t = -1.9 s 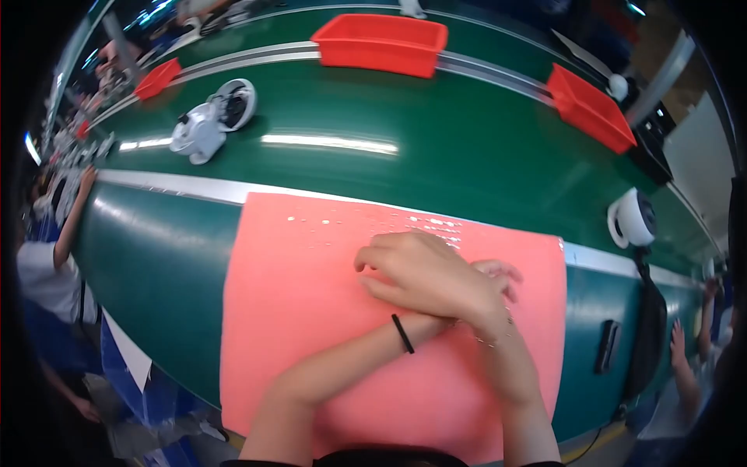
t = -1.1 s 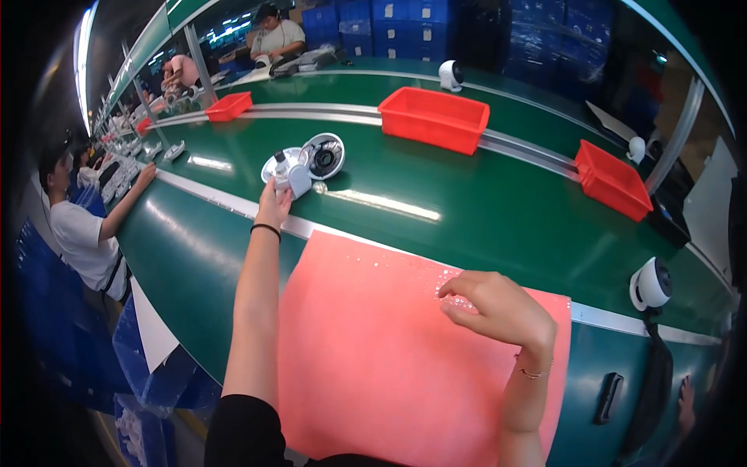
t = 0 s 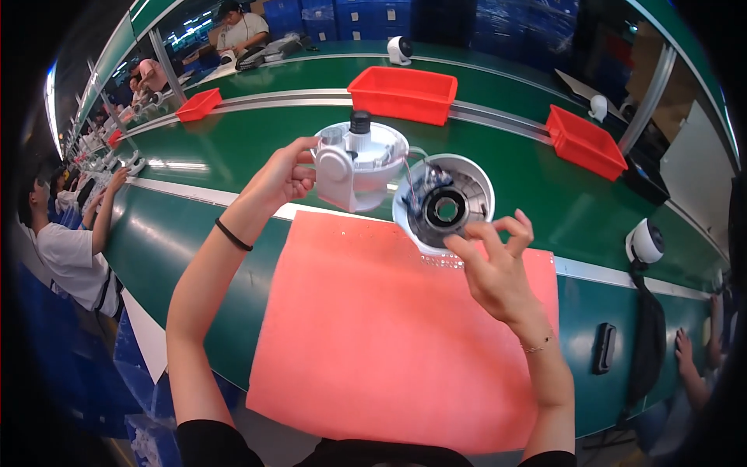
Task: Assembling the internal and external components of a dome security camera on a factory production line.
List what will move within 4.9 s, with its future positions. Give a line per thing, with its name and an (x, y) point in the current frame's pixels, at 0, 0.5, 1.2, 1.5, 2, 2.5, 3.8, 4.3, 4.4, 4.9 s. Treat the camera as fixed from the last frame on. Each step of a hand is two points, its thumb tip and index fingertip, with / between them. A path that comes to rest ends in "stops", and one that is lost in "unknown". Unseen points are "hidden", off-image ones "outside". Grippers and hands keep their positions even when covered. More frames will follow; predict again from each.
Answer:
white dome security camera: (391, 181) (425, 380) (430, 393) (426, 380) (423, 380) (422, 381) (418, 380) (409, 327) (405, 308) (427, 180)
left hand: (316, 138)/(325, 160) (446, 327)/(438, 339) (396, 456)/(398, 407) (384, 422)/(383, 381) (404, 412)/(357, 404) (400, 410)/(351, 401) (392, 408)/(369, 383) (410, 386)/(383, 309) (403, 366)/(378, 286) (328, 184)/(362, 167)
right hand: (471, 256)/(451, 244) (487, 418)/(485, 383) (476, 406)/(473, 363) (463, 401)/(462, 355) (450, 373)/(458, 356) (443, 362)/(469, 355) (439, 388)/(429, 340) (416, 371)/(433, 296) (412, 356)/(431, 275) (389, 241)/(444, 160)

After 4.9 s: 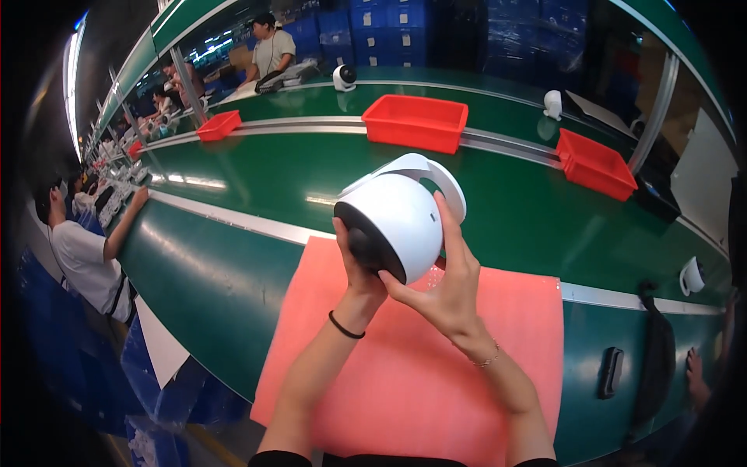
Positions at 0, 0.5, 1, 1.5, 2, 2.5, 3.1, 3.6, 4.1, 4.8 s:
white dome security camera: (397, 222) (488, 206) (539, 222) stops
left hand: (331, 217)/(367, 199) (427, 208)/(432, 210) (375, 201)/(379, 197) (428, 229)/(438, 222) (424, 228)/(436, 221) (446, 218)/(448, 213) (452, 223)/(453, 214) (428, 212)/(439, 206) (441, 222)/(459, 217) (448, 223)/(462, 224)
right hand: (388, 273)/(441, 193) (487, 206)/(479, 207) (539, 207)/(546, 208) (438, 242)/(427, 227) (445, 237)/(429, 223) (552, 248)/(552, 238) (564, 256)/(566, 248) (457, 274)/(450, 254) (442, 298)/(444, 288) (445, 301)/(447, 291)

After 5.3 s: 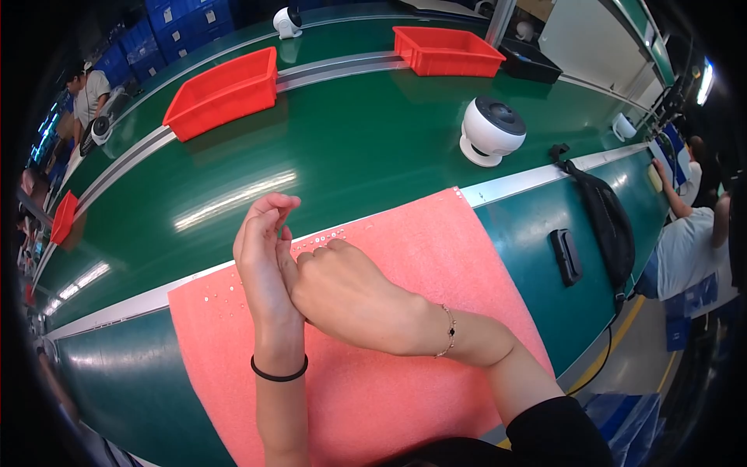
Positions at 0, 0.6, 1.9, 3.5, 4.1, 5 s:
thin pale strip: hidden hidden (363, 215) (346, 196) (340, 191) (355, 186)
left hand: (267, 211)/(286, 203) (295, 206)/(311, 190) (359, 219)/(350, 225) (334, 211)/(330, 208) (331, 202)/(331, 202) (351, 210)/(353, 208)
right hand: (324, 295)/(317, 280) (385, 217)/(371, 211) (386, 217)/(383, 210) (368, 201)/(365, 190) (360, 193)/(356, 179) (358, 174)/(361, 176)

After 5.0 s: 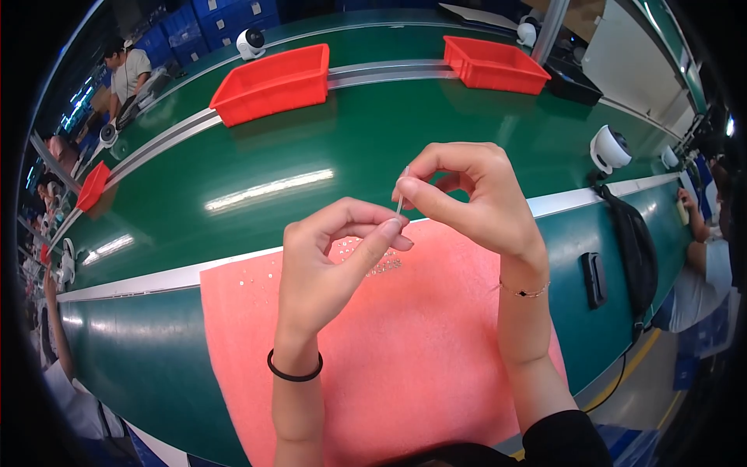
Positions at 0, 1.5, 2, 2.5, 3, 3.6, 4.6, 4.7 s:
thin pale strip: (400, 201) (371, 185) (353, 184) (373, 198) (364, 186) (380, 191) (391, 190) (394, 188)
left hand: (394, 224)/(396, 222) (372, 194)/(371, 172) (351, 191)/(349, 158) (339, 190)/(346, 173) (348, 187)/(348, 176) (366, 199)/(365, 187) (385, 209)/(380, 203) (385, 209)/(383, 202)
right hand: (405, 190)/(408, 191) (384, 188)/(397, 191) (376, 207)/(377, 195) (378, 209)/(382, 179) (390, 203)/(368, 191) (393, 213)/(394, 213) (399, 185)/(391, 177) (406, 174)/(401, 175)

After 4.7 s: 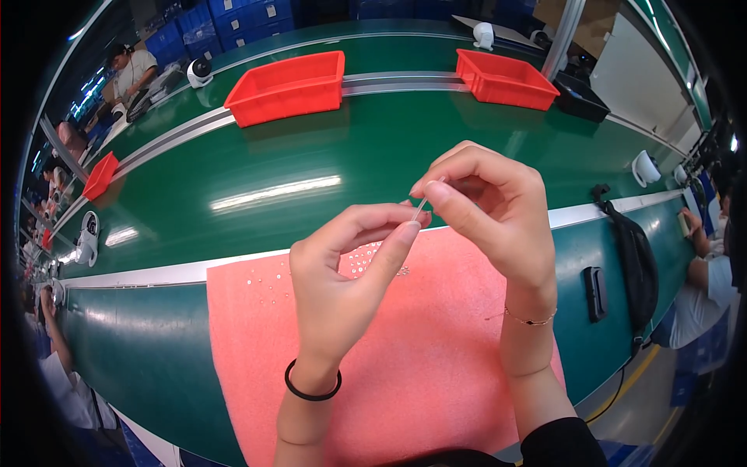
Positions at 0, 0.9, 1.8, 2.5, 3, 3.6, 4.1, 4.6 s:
thin pale strip: (420, 207) (418, 208) (415, 242) (420, 243) (419, 245) (413, 250) (420, 251) hidden
left hand: (411, 227)/(409, 219) (400, 240)/(407, 232) (376, 266)/(384, 251) (400, 278)/(398, 267) (402, 283)/(397, 279) (386, 280)/(387, 277) (399, 286)/(397, 285) (342, 259)/(339, 277)
right hand: (433, 195)/(428, 195) (436, 179)/(429, 186) (430, 249)/(454, 263) (436, 253)/(463, 275) (433, 254)/(457, 278) (427, 258)/(459, 290) (434, 263)/(461, 289) (393, 262)/(410, 266)

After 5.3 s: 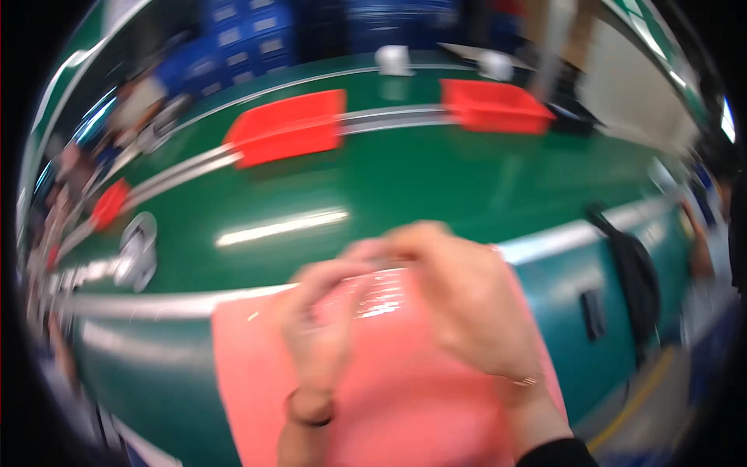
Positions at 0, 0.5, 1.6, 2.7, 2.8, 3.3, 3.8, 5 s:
white dome security camera: (137, 253) (137, 253) (137, 253) (137, 253) (137, 253) (186, 240) (190, 252) outside
left hand: (369, 281)/(365, 271) (400, 293)/(387, 302) (407, 281)/(388, 273) (313, 226)/(288, 210) (257, 240)/(240, 234) (178, 253)/(190, 254) (167, 282)/(176, 274) (407, 432)/(380, 428)
right hand: (412, 276)/(387, 256) (434, 273)/(432, 279) (422, 239)/(439, 243) (444, 198)/(430, 182) (446, 208)/(433, 189) (476, 195)/(464, 182) (424, 238)/(411, 212) outside

